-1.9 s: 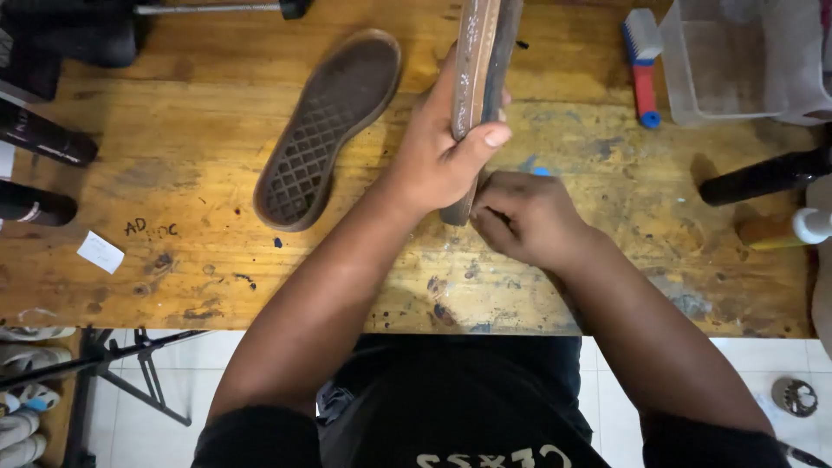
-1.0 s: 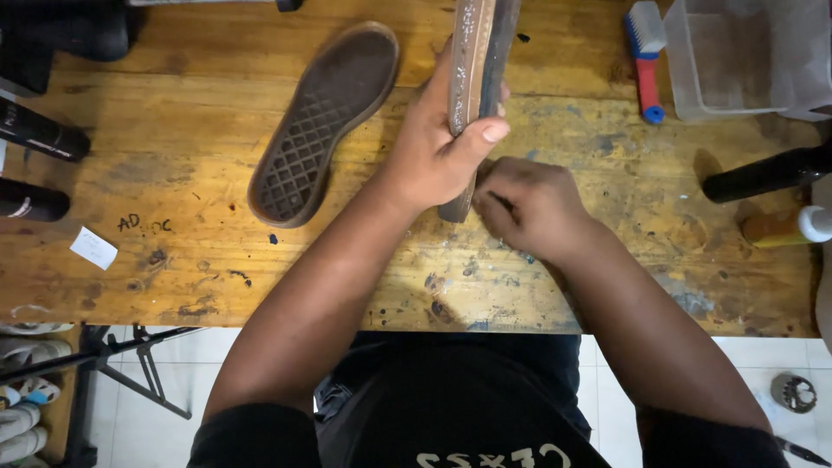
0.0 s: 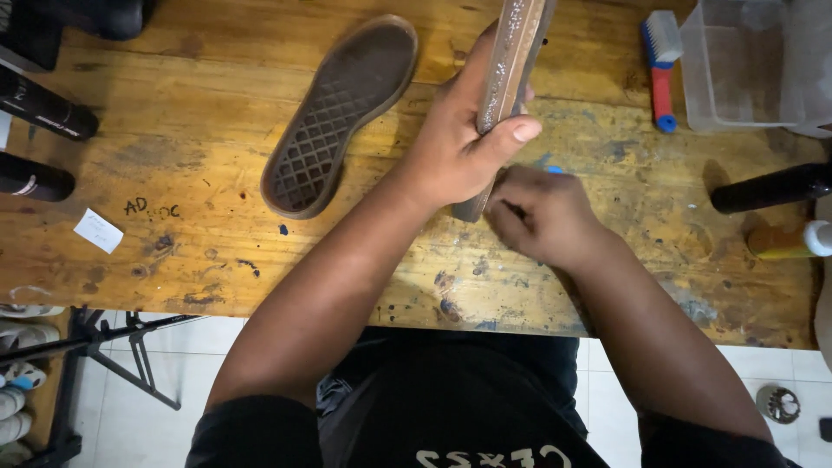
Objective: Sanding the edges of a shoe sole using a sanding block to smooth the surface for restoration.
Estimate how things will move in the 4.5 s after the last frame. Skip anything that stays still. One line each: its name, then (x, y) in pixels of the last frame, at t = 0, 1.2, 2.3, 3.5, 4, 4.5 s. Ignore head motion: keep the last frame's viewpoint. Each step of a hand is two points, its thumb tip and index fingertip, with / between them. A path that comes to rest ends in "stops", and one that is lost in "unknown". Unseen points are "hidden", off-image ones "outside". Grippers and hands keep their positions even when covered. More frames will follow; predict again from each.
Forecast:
brown rubber shoe sole: (506, 85) (504, 84) (505, 82) (504, 77) (505, 71) (505, 67)
left hand: (533, 121)/(526, 32) (527, 119)/(529, 57) (530, 118)/(525, 32) (527, 121)/(527, 92) (522, 118)/(529, 89) (519, 118)/(526, 85)
right hand: (494, 201)/(488, 213) (497, 185)/(497, 195) (506, 174)/(497, 173) (497, 177)/(491, 182) (485, 197)/(487, 209) (503, 180)/(497, 190)

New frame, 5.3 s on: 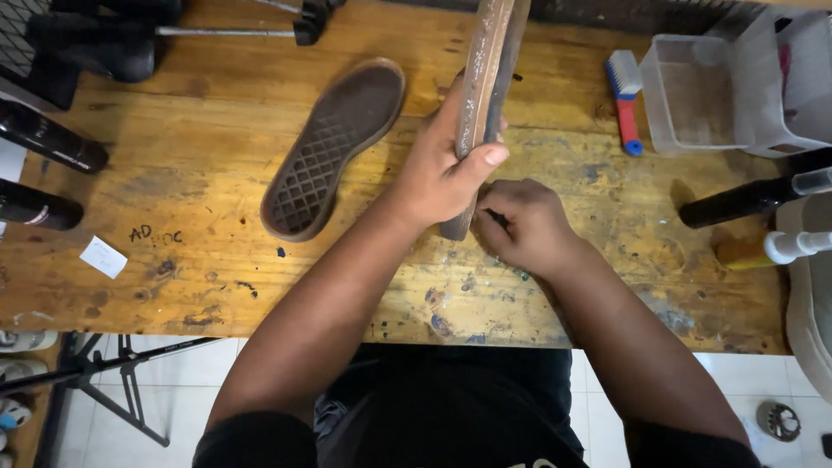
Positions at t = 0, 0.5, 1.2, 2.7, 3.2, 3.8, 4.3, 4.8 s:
left hand: (501, 145)/(502, 100) (498, 146)/(502, 104) (497, 147)/(501, 121) (487, 143)/(493, 113) (490, 142)/(497, 106) stops
right hand: (479, 211)/(476, 224) (472, 219)/(476, 232) (472, 222)/(474, 234) (473, 209)/(476, 216) (464, 221)/(471, 226) (476, 206)/(478, 209) (468, 223)/(473, 224) (475, 206)/(474, 208)

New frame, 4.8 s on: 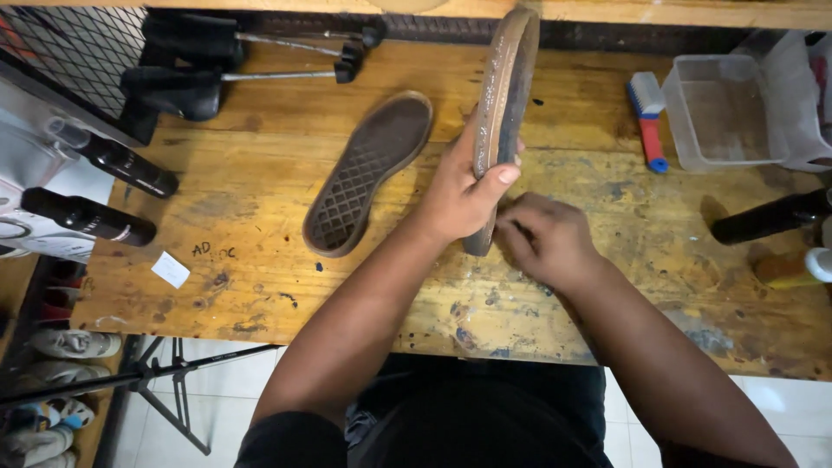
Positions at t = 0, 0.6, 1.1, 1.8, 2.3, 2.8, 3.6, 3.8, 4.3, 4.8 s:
left hand: (509, 163)/(516, 130) (518, 168)/(521, 131) (517, 167)/(520, 131) (517, 166)/(521, 124) (521, 166)/(522, 122) (521, 166)/(520, 124) (518, 167)/(519, 116) (518, 166)/(519, 103) stops
right hand: (499, 223)/(498, 225) (496, 239)/(499, 251) (500, 229)/(498, 232) (504, 225)/(507, 235) (499, 236)/(494, 242) (502, 234)/(502, 246) (505, 228)/(505, 236) (496, 244)/(505, 255) (508, 220)/(506, 226) (499, 242)/(503, 254)

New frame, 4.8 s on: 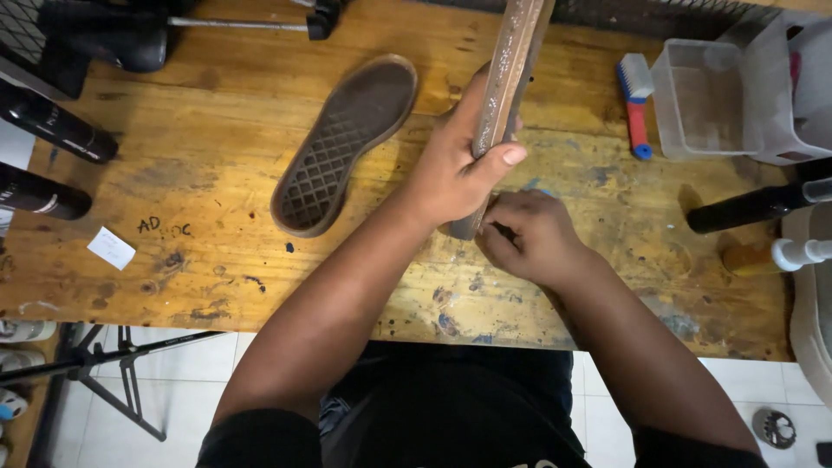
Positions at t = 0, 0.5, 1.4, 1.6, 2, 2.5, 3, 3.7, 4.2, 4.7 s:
left hand: (521, 145)/(517, 74) (519, 144)/(517, 79) (521, 144)/(513, 66) (519, 146)/(514, 78) (511, 142)/(518, 89) (510, 142)/(516, 94) (510, 145)/(514, 101) stops
right hand: (484, 226)/(488, 238) (484, 227)/(487, 235) (488, 221)/(488, 229) (487, 220)/(485, 228) (487, 210)/(490, 211) (475, 229)/(481, 227) (484, 209)/(486, 214) (484, 208)/(488, 209) (474, 231)/(477, 229) (483, 216)/(481, 220)

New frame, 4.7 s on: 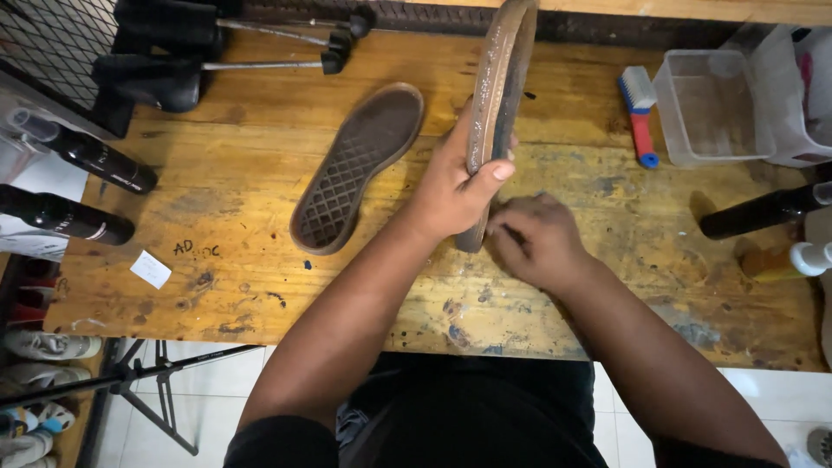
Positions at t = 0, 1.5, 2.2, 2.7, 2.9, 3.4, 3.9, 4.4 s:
left hand: (504, 158)/(510, 119) (511, 162)/(515, 121) (512, 163)/(514, 136) (513, 162)/(514, 123) (513, 160)/(515, 118) (515, 160)/(514, 120) (513, 160)/(514, 121) (513, 161)/(515, 113)
right hand: (491, 228)/(489, 232) (494, 224)/(497, 238) (492, 228)/(496, 248) (488, 237)/(495, 254) (492, 233)/(494, 245) (490, 237)/(495, 252) (495, 224)/(494, 227) (489, 238)/(497, 254)

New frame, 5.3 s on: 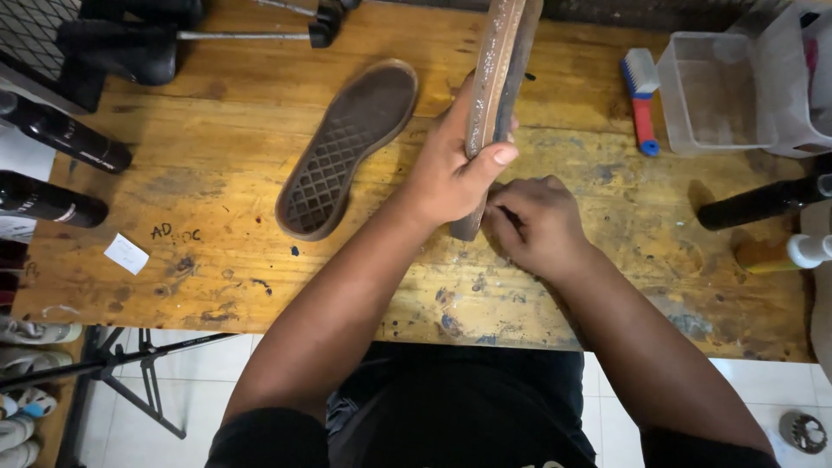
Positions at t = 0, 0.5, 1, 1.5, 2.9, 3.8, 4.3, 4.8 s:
left hand: (514, 144)/(514, 104) (514, 143)/(517, 93) (511, 146)/(513, 106) (512, 144)/(515, 110) (510, 144)/(515, 107) (516, 143)/(517, 106) (512, 143)/(510, 75) (502, 159)/(510, 92)
right hand: (492, 208)/(491, 215) (484, 228)/(483, 238) (487, 221)/(489, 232) (492, 210)/(489, 213) (495, 206)/(493, 217) (483, 226)/(491, 241) (496, 210)/(492, 215) (525, 181)/(525, 187)

